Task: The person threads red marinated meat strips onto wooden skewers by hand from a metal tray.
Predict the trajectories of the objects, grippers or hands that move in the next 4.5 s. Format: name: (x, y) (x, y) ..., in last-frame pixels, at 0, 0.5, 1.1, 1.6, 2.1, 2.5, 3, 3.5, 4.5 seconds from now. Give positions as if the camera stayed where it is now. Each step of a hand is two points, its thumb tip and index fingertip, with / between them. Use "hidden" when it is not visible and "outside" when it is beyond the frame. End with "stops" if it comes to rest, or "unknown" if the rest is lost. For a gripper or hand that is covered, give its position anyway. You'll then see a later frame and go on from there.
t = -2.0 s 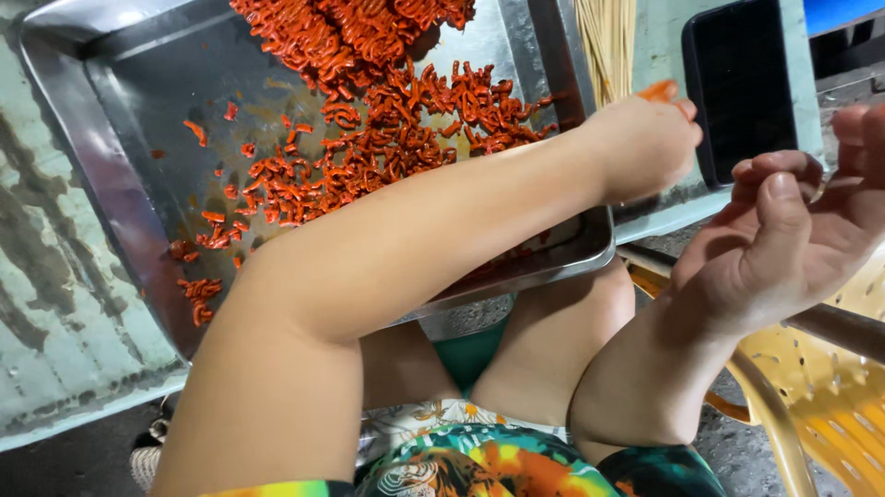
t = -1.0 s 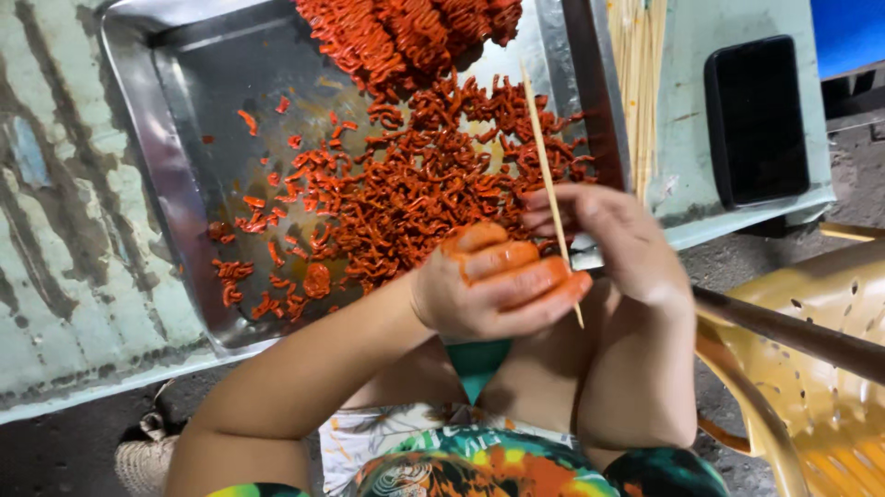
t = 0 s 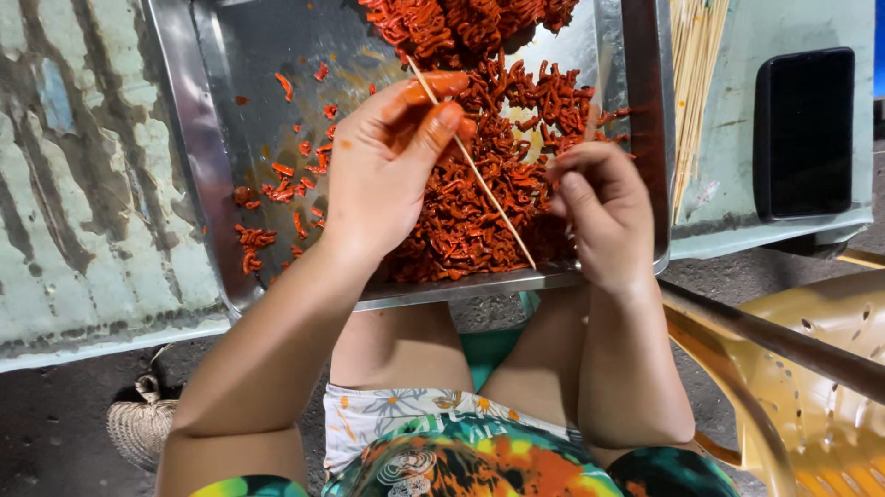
wooden skewer: (472, 163) (583, 118) (596, 109) (629, 101) (583, 153) (618, 115) (604, 122) (601, 131) (544, 130)
wooden skewer: (595, 117) (663, 180) (688, 174) (716, 166) (618, 140) (630, 130) (608, 135) (607, 144) (550, 138)
left hand: (459, 121)/(463, 90) (482, 147)/(485, 124) (454, 146)/(445, 134) (459, 235)/(468, 180) (457, 178)/(447, 132) (462, 222)/(462, 179) (440, 235)/(457, 161) (415, 194)/(408, 123) (408, 183)/(400, 176)
right hand: (556, 167)/(550, 155) (589, 181)/(566, 171) (609, 194)/(597, 157) (629, 185)/(628, 141) (569, 209)/(565, 179) (605, 194)/(590, 164) (611, 194)/(603, 166) (604, 197)/(582, 171) (579, 202)/(571, 185)

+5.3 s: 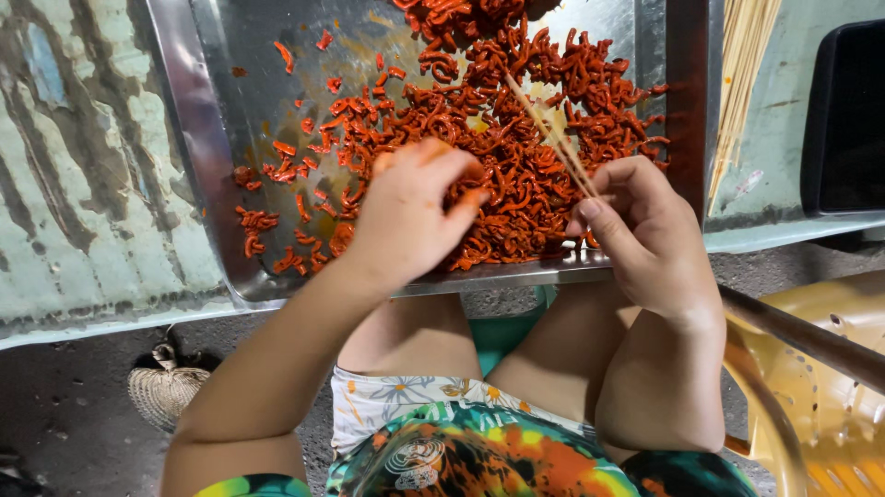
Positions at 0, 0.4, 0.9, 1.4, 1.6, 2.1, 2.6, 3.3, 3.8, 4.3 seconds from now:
wooden skewer: (549, 141) (548, 135) (507, 165) (505, 171) (506, 171) (497, 172) (504, 163) (493, 172) (493, 175) (495, 182)
wooden skewer: (568, 149) (602, 142) (558, 168) (552, 174) (552, 174) (544, 170) (550, 162) (539, 173) (535, 175) (528, 176)
red marinated meat strip: hidden hidden (451, 137) (450, 132) (449, 135) (482, 158) (512, 167) (505, 177) (506, 179) hidden
red marinated meat strip: hidden hidden hidden hidden hidden hidden hidden (439, 149) (441, 137) (484, 169)
left hand: (483, 196)/(468, 173) (496, 188)/(491, 172) (446, 148)/(448, 124) (429, 142)/(434, 119) (426, 143)/(432, 121) (470, 167)/(477, 150) (453, 208)/(445, 199) (431, 160)/(441, 140) (416, 148)/(424, 132) (474, 179)/(479, 164)
right hand: (587, 204)/(591, 189) (594, 200)/(596, 190) (577, 225)/(557, 190) (582, 231)/(555, 191) (579, 230)/(554, 192) (566, 227)/(543, 195) (571, 222)/(553, 187) (572, 232)/(542, 195) stops

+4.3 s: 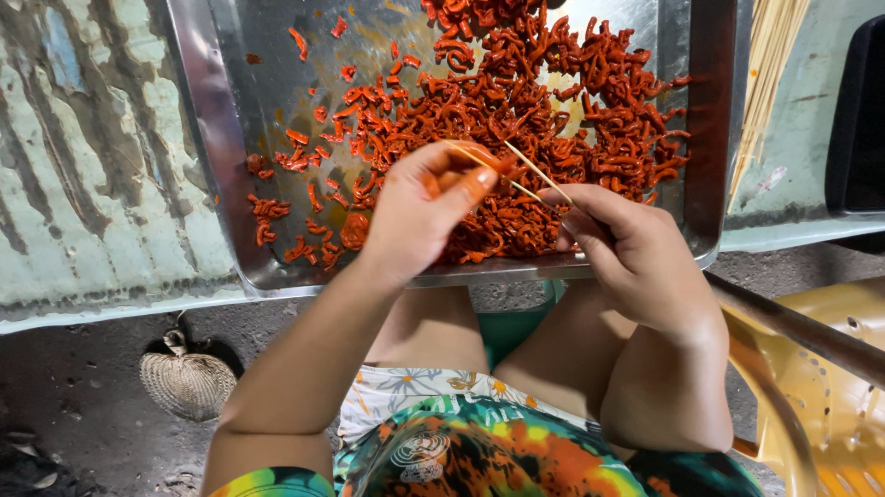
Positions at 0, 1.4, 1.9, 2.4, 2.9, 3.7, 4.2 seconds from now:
wooden skewer: (506, 178) (583, 123) (617, 112) (591, 112) (557, 133) (553, 130) (533, 132)
wooden skewer: (539, 173) (628, 125) (668, 117) (643, 119) (605, 136) (602, 135) (580, 134)
red marinated meat strip: hidden (603, 142) (638, 137) (613, 142) (580, 154) (578, 151) (559, 152)
red marinated meat strip: (495, 164) (599, 136) (634, 130) (609, 136) (575, 149) (574, 146) (554, 148)
left hand: (485, 175)/(489, 160) (497, 184)/(476, 97) (540, 89)/(547, 30) (400, 198)/(430, 148) (403, 150)/(407, 134) (413, 130)/(405, 110) (417, 167)/(412, 161)
right hand: (579, 230)/(547, 193) (624, 185)/(616, 177) (651, 176)/(644, 168) (633, 179)/(625, 171) (606, 192)/(599, 184) (603, 188)/(596, 180) (586, 187)/(580, 179)

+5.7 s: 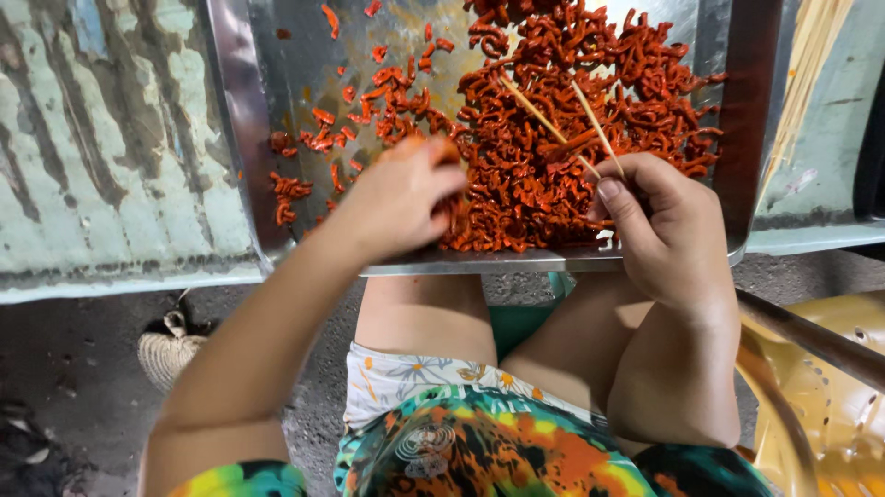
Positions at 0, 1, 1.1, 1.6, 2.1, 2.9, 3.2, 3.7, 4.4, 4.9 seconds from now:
wooden skewer: (550, 127) (551, 126) (547, 130) (541, 132) (536, 132) (499, 154) (503, 161) (506, 158) (509, 145) (503, 145)
wooden skewer: (599, 128) (599, 130) (594, 132) (589, 134) (583, 133) (538, 151) (537, 154) (542, 152) (547, 143) (542, 142)
red marinated meat strip: (577, 148) (577, 147) (574, 150) (569, 152) (565, 151) (528, 170) (528, 174) (528, 172) hidden hidden
red marinated meat strip: (573, 142) (572, 141) (568, 145) (564, 147) (559, 146) (522, 164) (523, 169) (524, 168) hidden hidden
red marinated meat strip: hidden hidden hidden hidden (402, 104) (445, 108) (441, 118) (451, 115) (521, 153) (520, 152)
left hand: (435, 208)/(455, 178) (390, 148)/(404, 123) (403, 142)/(414, 119) (388, 111)/(396, 91) (406, 111)/(408, 107) (434, 126)/(435, 105) (438, 137)/(436, 112) (447, 139)/(428, 95) (507, 178)/(518, 139) (502, 158)/(503, 127)
right hand: (604, 184)/(596, 178) (603, 184)/(594, 178) (600, 186)/(591, 179) (596, 187)/(589, 178) (590, 185)/(582, 178) (557, 200)/(551, 196) (558, 201)/(551, 197) (561, 202)/(555, 196) (565, 195)/(559, 191) (562, 194)/(556, 188)

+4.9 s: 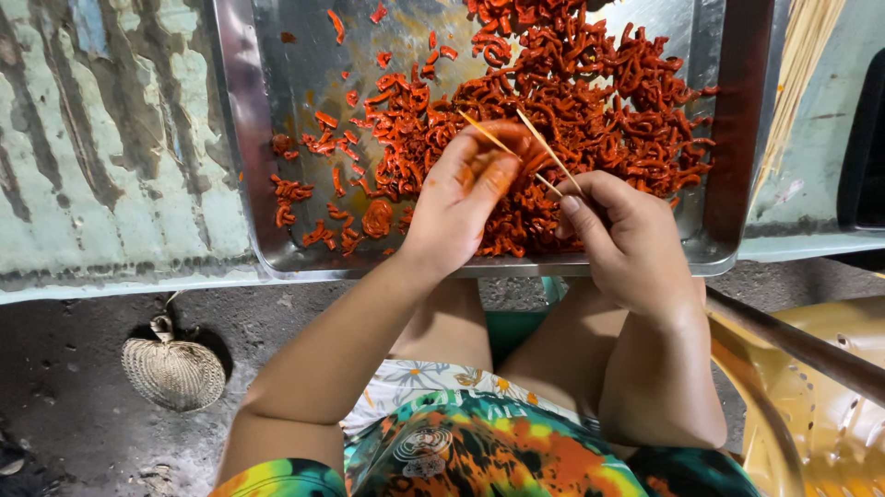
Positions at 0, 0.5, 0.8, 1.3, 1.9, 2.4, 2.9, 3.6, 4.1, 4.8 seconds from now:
wooden skewer: (510, 153) (506, 156) (640, 105) (704, 90) (674, 96) (653, 100) (636, 102) (614, 116) (557, 159) (557, 164)
wooden skewer: (549, 150) (546, 158) (617, 139) (762, 102) (731, 102) (709, 108) (694, 117) (671, 127) (601, 158) (596, 160)
red marinated meat strip: hidden hidden (649, 133) (708, 131) (682, 133) (665, 140) (653, 147) (640, 151) (587, 183) (584, 187)
red marinated meat strip: (527, 160) (533, 175) (646, 125) (708, 122) (679, 123) (662, 130) (650, 137) (635, 144) (582, 178) (579, 181)
red marinated meat strip: hidden hidden hidden hidden hidden hidden hidden (529, 93) (501, 121) (507, 111)
left hand: (509, 165)/(511, 135) (528, 183)/(531, 168) (570, 169)/(572, 119) (530, 174)/(547, 153) (575, 130)/(631, 60) (482, 157)/(506, 131) (577, 158)/(593, 155) (517, 113)/(525, 96) (488, 113)/(487, 70) (501, 118)/(496, 87)
right hand: (567, 202)/(561, 197) (564, 205)/(559, 199) (658, 171)/(649, 161) (714, 162)/(703, 161) (691, 166)/(685, 158) (674, 172)/(669, 161) (666, 176)/(660, 168) (655, 188)/(648, 178) (614, 210)/(605, 200) (610, 211)/(602, 205)

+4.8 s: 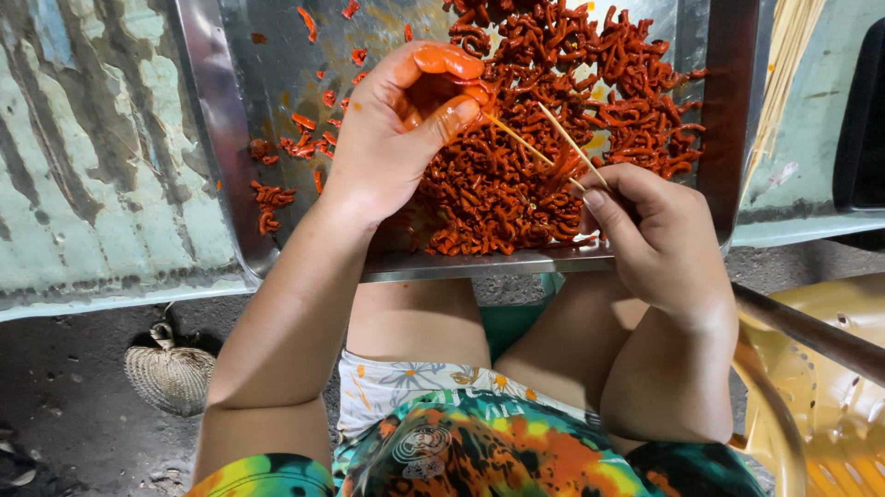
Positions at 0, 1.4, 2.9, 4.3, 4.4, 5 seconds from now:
wooden skewer: (535, 150) (546, 132) (649, 81) (586, 103) stops
wooden skewer: (574, 145) (594, 133) (708, 90) (643, 113) stops
red marinated meat strip: (564, 173) hidden (661, 122) (613, 139) stops
red marinated meat strip: (559, 167) (576, 160) (657, 111) (606, 130) stops
red marinated meat strip: (477, 99) (540, 113) (652, 93) (597, 117) stops
left hand: (471, 106)/(465, 75) (535, 128)/(536, 102) (465, 151)/(505, 115) (516, 169)/(505, 144) (516, 185)/(503, 169) (516, 172)/(511, 158)
right hand: (591, 196)/(584, 190) (600, 187)/(593, 178) (675, 156)/(669, 152) (636, 175)/(629, 164) stops

